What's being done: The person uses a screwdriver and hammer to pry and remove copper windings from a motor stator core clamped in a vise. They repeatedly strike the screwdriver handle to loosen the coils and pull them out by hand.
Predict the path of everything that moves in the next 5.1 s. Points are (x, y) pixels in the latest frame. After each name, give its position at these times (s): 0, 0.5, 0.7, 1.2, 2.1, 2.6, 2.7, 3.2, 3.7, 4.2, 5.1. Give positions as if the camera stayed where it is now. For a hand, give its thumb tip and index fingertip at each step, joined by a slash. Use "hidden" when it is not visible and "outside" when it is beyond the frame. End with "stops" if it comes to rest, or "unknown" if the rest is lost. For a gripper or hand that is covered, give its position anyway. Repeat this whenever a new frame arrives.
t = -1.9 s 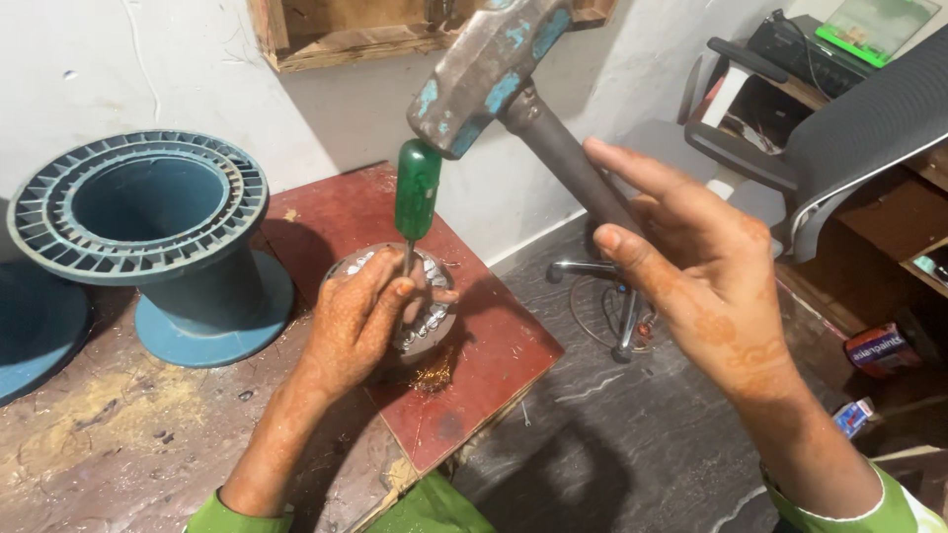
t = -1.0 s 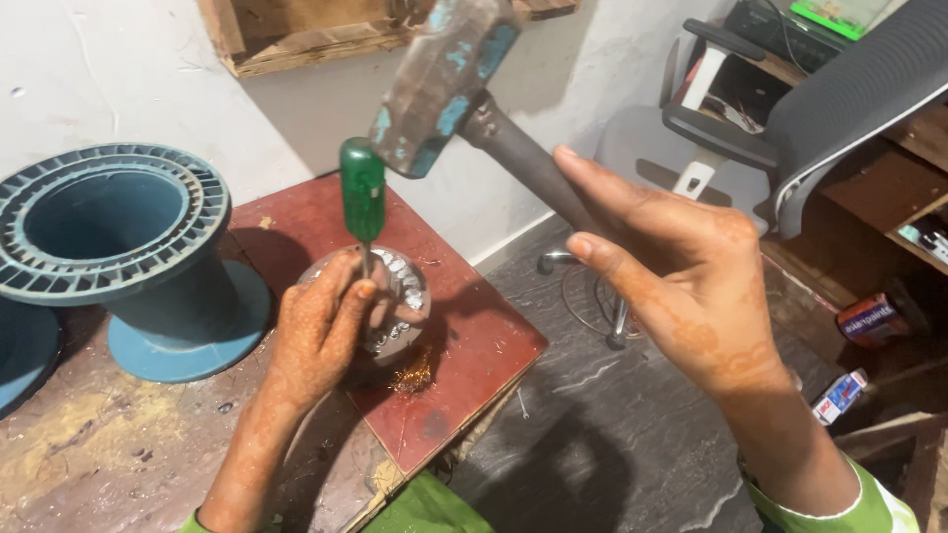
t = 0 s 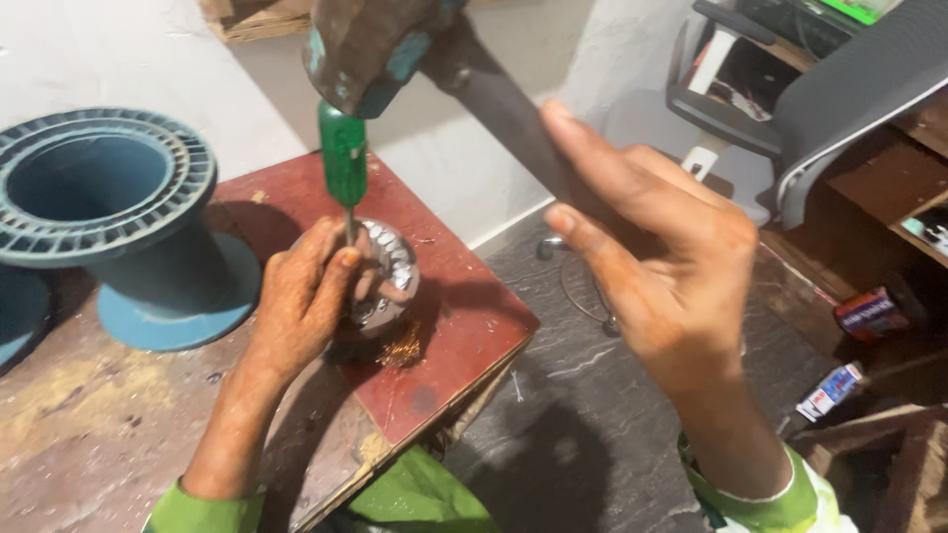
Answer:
small sledge hammer: (467, 71) (416, 132) (394, 60) (452, 50) (373, 75) (409, 13) outside (472, 12) (521, 13) (451, 238) (434, 319)
green-handled screwdriver: (348, 207) (366, 189) (372, 197) (364, 198) (356, 163) (362, 154) (367, 160) (387, 180) (378, 166) (378, 173) (379, 177)
motor stator with copper windings: (370, 281) (370, 281) (370, 281) (370, 281) (370, 281) (370, 281) (370, 281) (370, 281) (370, 281) (356, 268) (370, 259)
left hand: (349, 248)/(357, 238) (369, 233)/(371, 237) (376, 238)/(380, 247) (368, 225)/(398, 202) (363, 170)/(418, 165) (360, 169)/(374, 124) (365, 178)/(393, 147) (383, 201)/(413, 198) (377, 189)/(406, 189) (381, 258)/(389, 224) (414, 319)/(388, 263)
right hand: (566, 214)/(581, 129) (510, 211)/(490, 141) (526, 158)/(505, 88) (496, 169)/(469, 115) (436, 121)/(401, 20) (476, 106)/outside (507, 96)/outside (541, 88)/outside (565, 95)/outside (452, 261)/(449, 215) (422, 81)/(394, 48)

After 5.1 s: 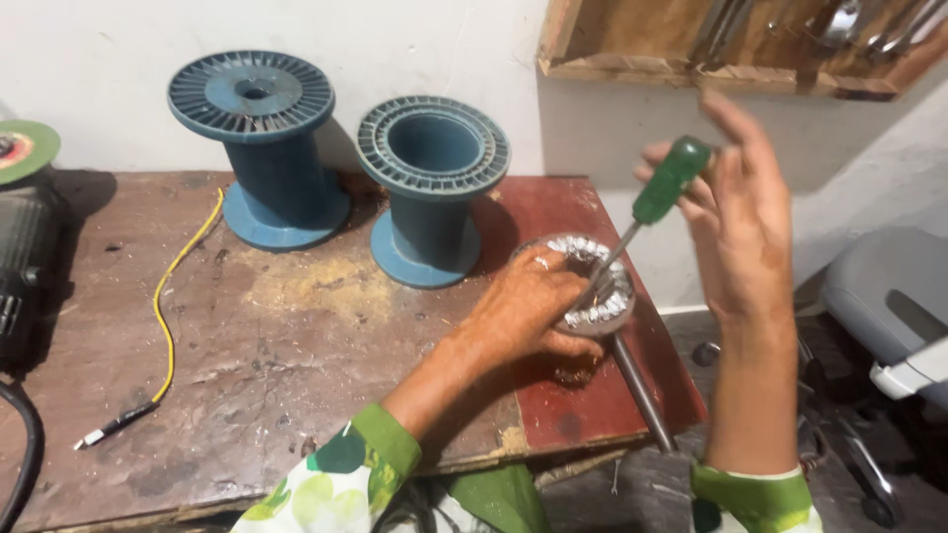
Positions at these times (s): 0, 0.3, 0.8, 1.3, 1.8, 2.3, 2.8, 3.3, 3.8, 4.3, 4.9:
green-handled screwdriver: (637, 224) (629, 251) (620, 310) (756, 183) (674, 283) (645, 276) (651, 288) (644, 267) (661, 274) (619, 345) (623, 386)
left hand: (591, 359)/(587, 299) (589, 356)/(576, 306) (591, 358)/(589, 305) (593, 356)/(583, 302) (596, 362)/(575, 310) (596, 367)/(581, 313) (596, 363)/(578, 315) (587, 367)/(577, 311) (571, 367)/(572, 301) (580, 354)/(566, 316) (596, 331)/(582, 294)
right hand: (729, 157)/(704, 122) (734, 148)/(674, 202) (766, 285)/(686, 325) outside/(849, 120) (894, 232)/(776, 272) (781, 195)/(709, 235) (788, 232)/(743, 226) (864, 183)/(756, 217) (631, 254)/(635, 253) (612, 319)/(600, 318) (603, 354)/(605, 342)

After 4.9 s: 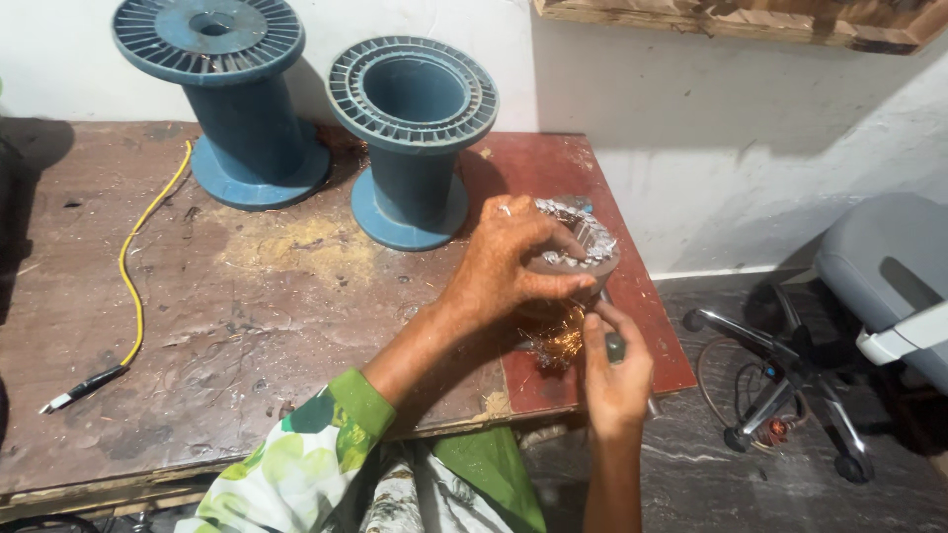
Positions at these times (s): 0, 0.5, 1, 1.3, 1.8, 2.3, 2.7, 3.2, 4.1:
green-handled screwdriver: (612, 349) (646, 331) (697, 337) (750, 339) (784, 248) (735, 191) (713, 131) (728, 148) (707, 156)
motor stator with copper windings: (563, 252) (569, 245) (575, 219) (578, 216) (588, 232) (589, 229) (589, 231) (590, 238) (581, 242)
left hand: (585, 293)/(573, 255) (584, 223)/(569, 223) (602, 179)/(573, 193) (613, 182)/(585, 197) (636, 211)/(601, 218) (640, 211)/(602, 219) (630, 195)/(597, 211) (638, 206)/(609, 218) (627, 198)/(614, 200)
right hand: (592, 318)/(595, 305) (612, 291)/(633, 273) (793, 326)/(743, 315) (851, 319)/(803, 326) outside/(848, 226) (832, 81)/(806, 127) outside/(759, 50) (780, 7)/(766, 61) (720, 48)/(741, 102)

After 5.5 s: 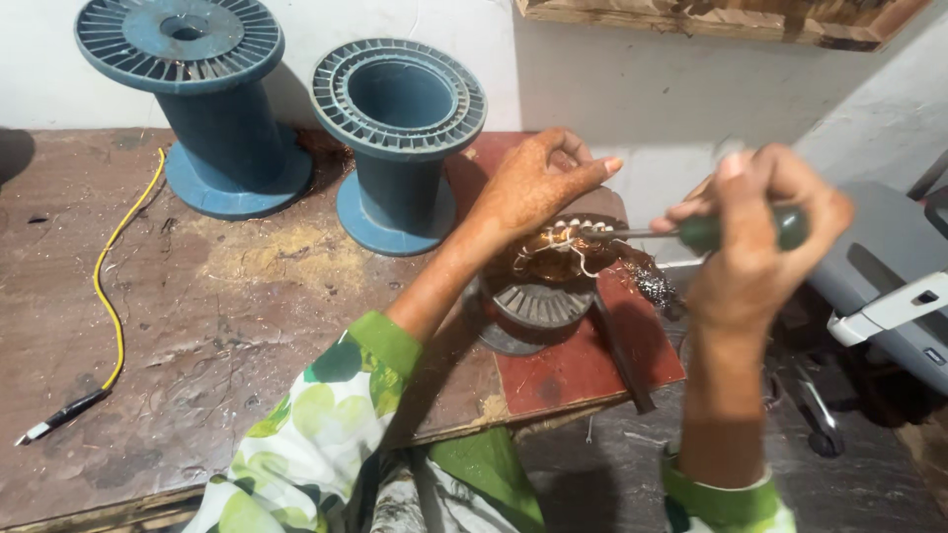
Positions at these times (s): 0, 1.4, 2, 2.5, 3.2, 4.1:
green-handled screwdriver: (677, 232) (819, 270) (789, 209) (778, 237) (693, 276) (735, 290)
motor stator with copper windings: (570, 225) (580, 229) (580, 230) (581, 233) (582, 238) (588, 233)
left hand: (614, 170)/(583, 172) (623, 194)/(588, 196) (617, 199)/(585, 201) (618, 200)/(583, 203) (623, 209)/(595, 198) (649, 208)/(617, 208)
right hand: (741, 145)/(720, 212) outside/(895, 261) (945, 106)/(862, 201) outside/(856, 242) (871, 314)/(804, 316) (729, 230)/(705, 292)

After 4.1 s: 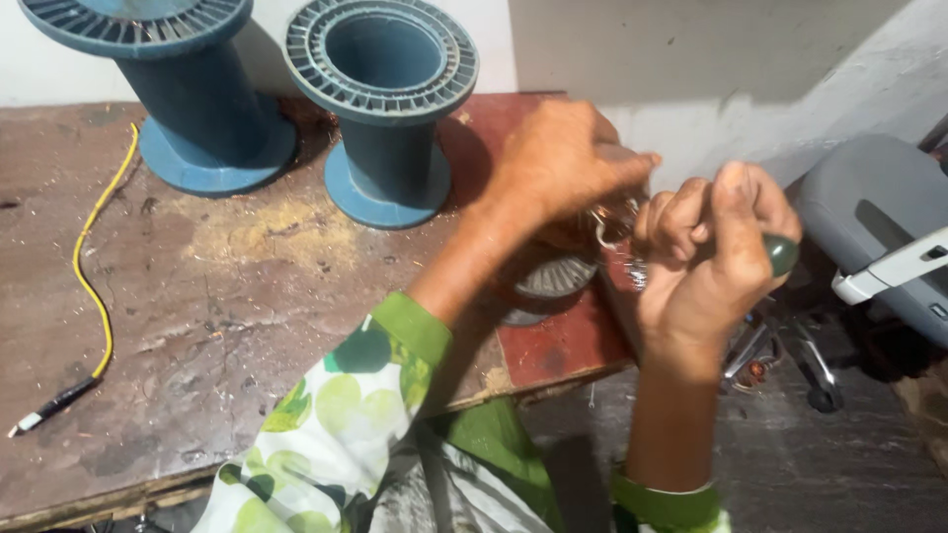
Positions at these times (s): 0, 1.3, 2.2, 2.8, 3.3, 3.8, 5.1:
green-handled screwdriver: (748, 249) (634, 364) (554, 315) stops
motor stator with copper windings: (590, 195) (574, 175) (578, 194) (578, 188) (579, 186) (580, 193) (578, 180)
left hand: (654, 166)/(619, 168) (615, 131)/(575, 125) (632, 190)/(555, 188) (634, 162)/(567, 172) (637, 171)/(569, 194) (626, 168)/(584, 185) (621, 169)/(578, 160)
right hand: (741, 185)/(714, 253) (626, 421)/(660, 425) (565, 321)/(579, 312) (591, 201)/(601, 224) (607, 186)/(602, 217) (612, 222)/(597, 250) (561, 242)/(585, 244)

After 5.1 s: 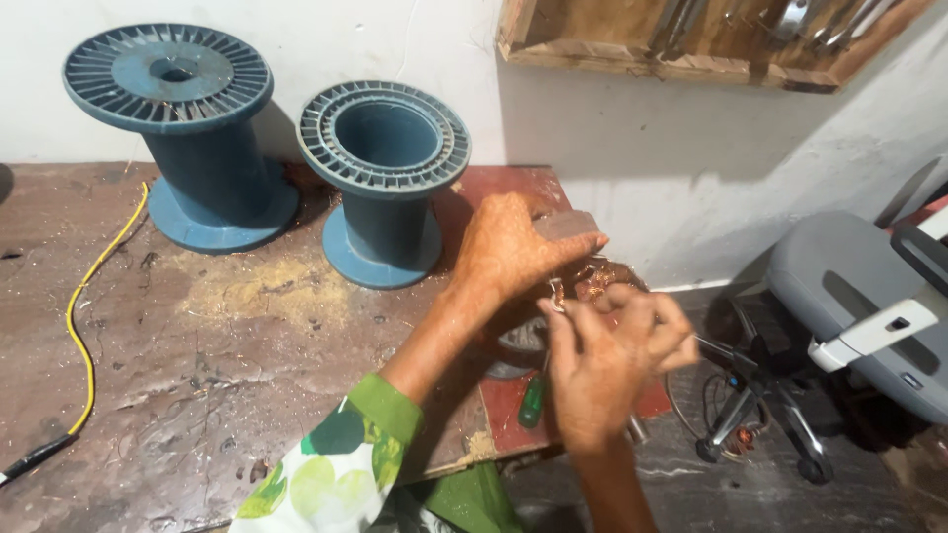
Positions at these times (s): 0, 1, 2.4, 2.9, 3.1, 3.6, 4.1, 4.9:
motor stator with copper windings: (560, 252) (548, 244) (556, 263) (559, 265) (559, 260) (542, 239) (486, 239) (457, 220)
small grey ribbed spool: (515, 343) (515, 343) (515, 343) (515, 343) (515, 343) (515, 343) (445, 319) (437, 318)
left hand: (598, 244)/(559, 233) (586, 227)/(566, 224) (594, 253)/(568, 258) (598, 237)/(583, 203) (604, 250)/(587, 221) (587, 226)/(567, 207) (534, 228)/(522, 205) (489, 178)/(467, 171)
right hand: (544, 309)/(566, 311) (531, 302)/(566, 265) (559, 349)/(580, 306) (574, 296)/(602, 298) (573, 280)/(601, 274) (586, 301)/(631, 252) (453, 330)/(479, 303) (492, 242)/(509, 213)

